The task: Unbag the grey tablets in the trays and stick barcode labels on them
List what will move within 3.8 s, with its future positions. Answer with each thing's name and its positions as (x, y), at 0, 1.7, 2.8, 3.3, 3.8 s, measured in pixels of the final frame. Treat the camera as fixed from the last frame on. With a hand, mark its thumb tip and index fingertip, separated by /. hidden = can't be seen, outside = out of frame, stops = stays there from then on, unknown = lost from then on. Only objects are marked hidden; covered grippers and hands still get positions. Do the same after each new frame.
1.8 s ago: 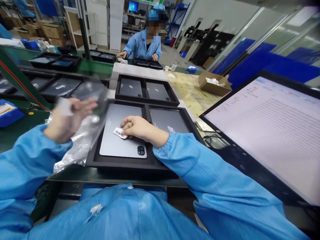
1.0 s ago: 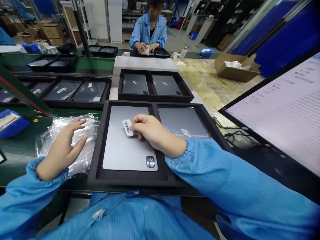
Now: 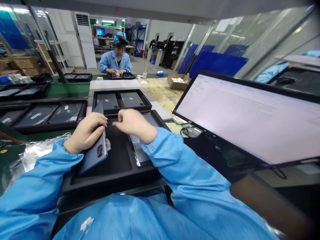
white barcode label: hidden (152, 144) (151, 141) (169, 122) (164, 125)
clear plastic bag: (143, 141) hidden (36, 161) hidden hidden
right hand: (113, 118)/(121, 120) (148, 144)/(150, 137) (149, 142)/(153, 130) (167, 120)/(177, 116) (159, 127)/(164, 121)

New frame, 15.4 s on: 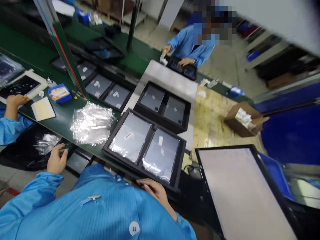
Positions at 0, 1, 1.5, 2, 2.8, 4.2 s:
black tray of bagged tablets: (107, 91) (104, 77) (109, 69) (114, 59) (149, 142) (150, 142)
black tray of bagged tablets: (74, 67) (74, 67) (74, 67) (74, 67) (74, 67) (86, 72)
left hand: (70, 149)/(68, 144) (108, 94)/(105, 95) unknown
right hand: (145, 180)/(140, 179) (178, 157)/(177, 158) (177, 156)/(178, 157) (179, 153)/(179, 155) (182, 160)/(180, 153) (181, 159)/(181, 168)

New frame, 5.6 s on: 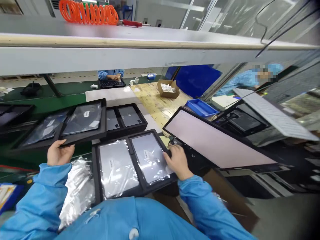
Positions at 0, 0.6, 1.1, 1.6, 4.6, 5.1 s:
black tray of bagged tablets: (65, 125) (136, 165) (135, 162) (134, 163) (125, 149) (125, 149)
black and green barcode scanner: hidden hidden hidden (136, 163) (166, 158) (165, 153)
left hand: (66, 140)/(63, 136) (159, 189)/(158, 193) (97, 188)/(82, 183) (99, 183)/(91, 173) unknown

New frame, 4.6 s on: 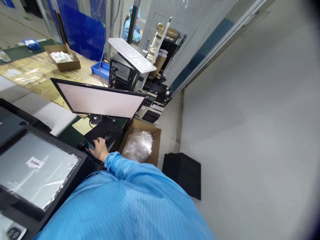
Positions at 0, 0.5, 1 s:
black tray of bagged tablets: (22, 187) (22, 187) (29, 200)
black and green barcode scanner: (90, 148) (85, 145) (34, 175)
right hand: (89, 149)/(93, 141) (83, 151)/(84, 149) (51, 163)/(44, 166)

